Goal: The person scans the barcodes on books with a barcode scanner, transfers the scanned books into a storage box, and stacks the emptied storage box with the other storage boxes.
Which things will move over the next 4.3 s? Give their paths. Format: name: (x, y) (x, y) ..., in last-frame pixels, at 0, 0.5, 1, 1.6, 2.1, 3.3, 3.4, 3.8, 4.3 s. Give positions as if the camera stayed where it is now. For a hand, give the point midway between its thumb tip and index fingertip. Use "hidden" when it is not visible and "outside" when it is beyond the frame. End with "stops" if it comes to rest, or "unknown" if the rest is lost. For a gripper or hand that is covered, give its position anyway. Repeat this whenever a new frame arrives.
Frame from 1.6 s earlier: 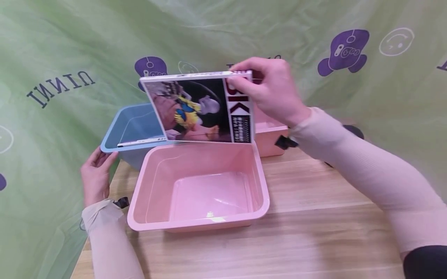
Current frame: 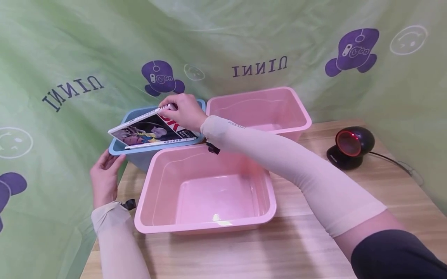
BK book with dark illustrated cover: (154, 130) (153, 133) (153, 135) (156, 140) (157, 140) (161, 139) stops
left hand: (116, 150) (116, 150) (117, 150) (116, 150) (117, 150) (113, 149) (111, 149) (110, 153) (136, 189)
right hand: (158, 109) (159, 114) (164, 120) (181, 135) (181, 135) (206, 121) (214, 120) (246, 131) (266, 171)

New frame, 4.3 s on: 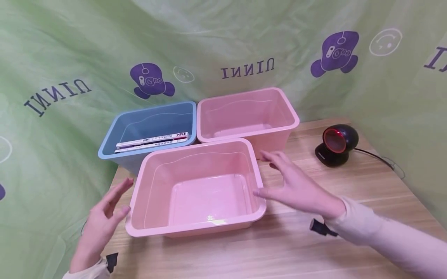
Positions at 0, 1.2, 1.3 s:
left hand: (127, 193) (123, 211) unknown
right hand: (256, 170) (269, 186) unknown

